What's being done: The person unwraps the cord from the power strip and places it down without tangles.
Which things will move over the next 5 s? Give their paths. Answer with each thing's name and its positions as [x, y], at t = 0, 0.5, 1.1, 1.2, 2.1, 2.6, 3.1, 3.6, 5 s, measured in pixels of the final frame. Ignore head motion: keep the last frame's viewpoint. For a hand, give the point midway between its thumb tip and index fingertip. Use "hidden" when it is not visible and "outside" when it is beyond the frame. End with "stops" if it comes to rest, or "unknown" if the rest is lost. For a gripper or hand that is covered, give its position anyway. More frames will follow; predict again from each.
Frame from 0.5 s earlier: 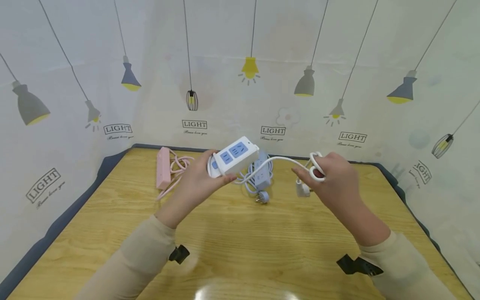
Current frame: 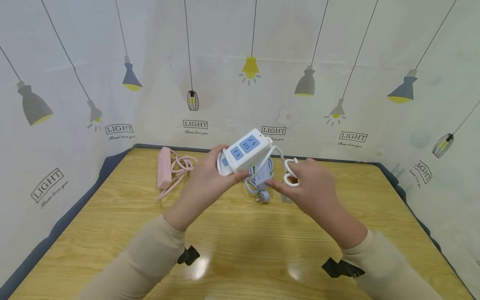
white power strip with blue sockets and cord: [245, 152] [256, 158] [263, 179] [262, 184] [246, 193] [231, 170] [236, 174] [245, 196] [244, 195]
left hand: [241, 161] [250, 164] [254, 179] [253, 183] [242, 191] [226, 171] [231, 173] [241, 191] [239, 196]
right hand: [279, 184] [274, 176] [288, 168] [292, 167] [317, 155] [320, 163] [320, 164] [320, 158] [339, 137]

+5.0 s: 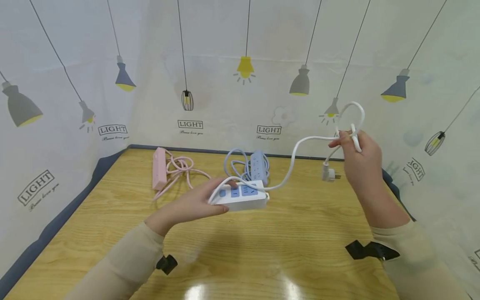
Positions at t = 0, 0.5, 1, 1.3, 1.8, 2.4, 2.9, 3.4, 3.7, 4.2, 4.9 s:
white power strip with blue sockets and cord: [239, 195] [239, 197] [238, 186] [227, 178] [211, 166] [221, 158] [250, 158] [270, 164] [280, 166] [289, 167] [302, 166]
left hand: [234, 196] [232, 181] [227, 172] [215, 165] [199, 159] [212, 157] [242, 160] [261, 165] [272, 166] [282, 168] [281, 166]
right hand: [333, 137] [334, 136] [330, 140] [327, 148] [325, 150] [321, 154] [323, 154] [314, 158] [311, 151] [301, 157] [302, 161]

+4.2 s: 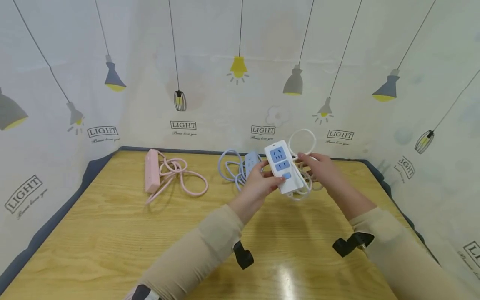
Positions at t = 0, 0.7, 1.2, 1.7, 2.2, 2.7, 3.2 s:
white power strip with blue sockets and cord: [283, 167] [296, 167] [313, 157] [324, 166] [334, 174] [331, 181] hidden
left hand: [276, 169] [275, 166] [258, 165] [231, 168] [195, 171] [172, 180] [164, 185]
right hand: [295, 157] [296, 161] [315, 156] unknown

